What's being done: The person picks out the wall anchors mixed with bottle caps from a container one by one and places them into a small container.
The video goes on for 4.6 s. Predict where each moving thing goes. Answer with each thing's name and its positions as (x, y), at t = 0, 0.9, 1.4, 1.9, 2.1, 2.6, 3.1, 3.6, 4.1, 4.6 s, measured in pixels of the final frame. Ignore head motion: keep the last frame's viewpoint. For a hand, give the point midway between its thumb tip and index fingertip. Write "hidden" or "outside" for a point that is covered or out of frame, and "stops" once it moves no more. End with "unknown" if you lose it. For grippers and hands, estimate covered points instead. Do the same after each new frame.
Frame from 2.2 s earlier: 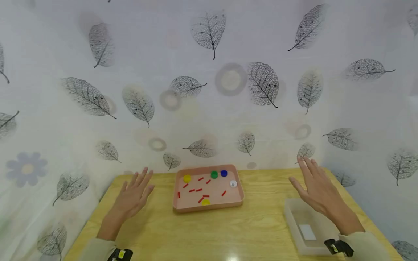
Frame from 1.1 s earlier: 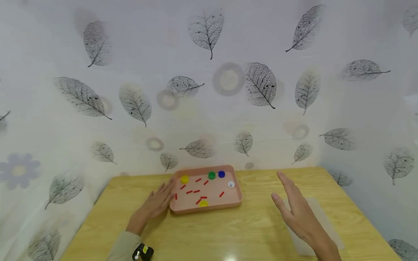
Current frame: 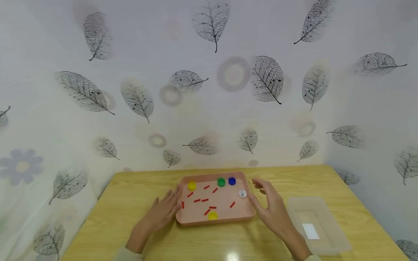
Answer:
pink plastic tray: (216, 198) (224, 214) (227, 217) stops
red wall anchor: (233, 204) (233, 204) (233, 204) (240, 219) (242, 222) (245, 221) (245, 218) (256, 212) (268, 204) (281, 200)
left hand: (181, 196) (190, 213) (191, 208) unknown
right hand: (251, 188) (243, 205) (246, 218) (247, 223) (247, 225) (246, 226) (246, 223) (258, 218) (269, 207) (281, 204)

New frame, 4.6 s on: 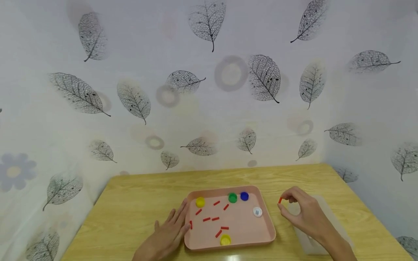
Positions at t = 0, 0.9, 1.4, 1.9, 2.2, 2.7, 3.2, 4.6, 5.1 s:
red wall anchor: (280, 200) (301, 198) (302, 199) (298, 214) hidden hidden hidden hidden hidden
right hand: (281, 204) (302, 203) (302, 203) (303, 203) (299, 201) (280, 203) (260, 200) (230, 221) (226, 229)

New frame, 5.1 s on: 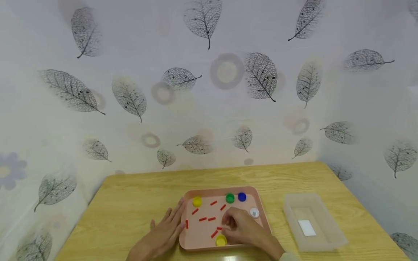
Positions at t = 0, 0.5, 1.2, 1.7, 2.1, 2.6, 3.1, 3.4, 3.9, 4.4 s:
red wall anchor: (221, 228) (220, 228) (220, 229) (224, 221) (235, 216) (255, 206) (272, 199) (282, 196) (290, 198) (295, 199)
right hand: (222, 229) (222, 231) (222, 230) (228, 225) (238, 219) (257, 210) (277, 203) (286, 201) (294, 202) (299, 203)

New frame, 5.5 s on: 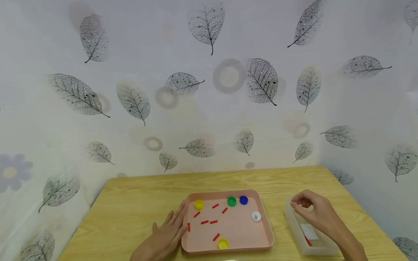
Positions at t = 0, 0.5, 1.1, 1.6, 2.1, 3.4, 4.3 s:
red wall anchor: (216, 237) (216, 237) (216, 237) (216, 237) (216, 237) (215, 236) (218, 227)
right hand: (293, 204) (281, 207) (257, 207) (236, 213) (223, 225) (216, 236) (221, 230)

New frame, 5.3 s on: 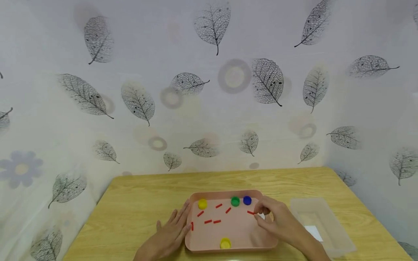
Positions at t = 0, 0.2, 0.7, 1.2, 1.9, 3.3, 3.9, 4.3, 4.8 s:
red wall anchor: (251, 212) (261, 208) (282, 202) (297, 201) (304, 207) hidden hidden (307, 218) (307, 218)
right hand: (255, 217) (264, 212) (287, 207) (301, 206) (310, 210) (287, 210) (263, 209) (246, 213) (229, 220)

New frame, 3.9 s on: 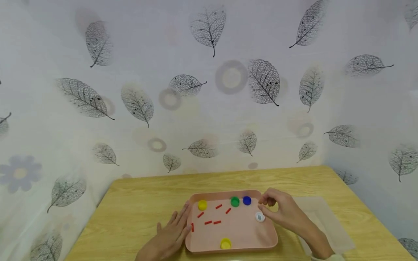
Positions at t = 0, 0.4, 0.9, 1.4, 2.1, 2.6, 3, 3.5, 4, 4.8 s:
red wall anchor: (217, 223) (217, 223) (217, 223) (217, 223) (217, 222) (219, 220) (227, 217) (243, 212) (268, 204) (294, 199)
right hand: (259, 207) (242, 211) (227, 217) (217, 221) (217, 226) (218, 222) (227, 220) (244, 216) (270, 208) (296, 202)

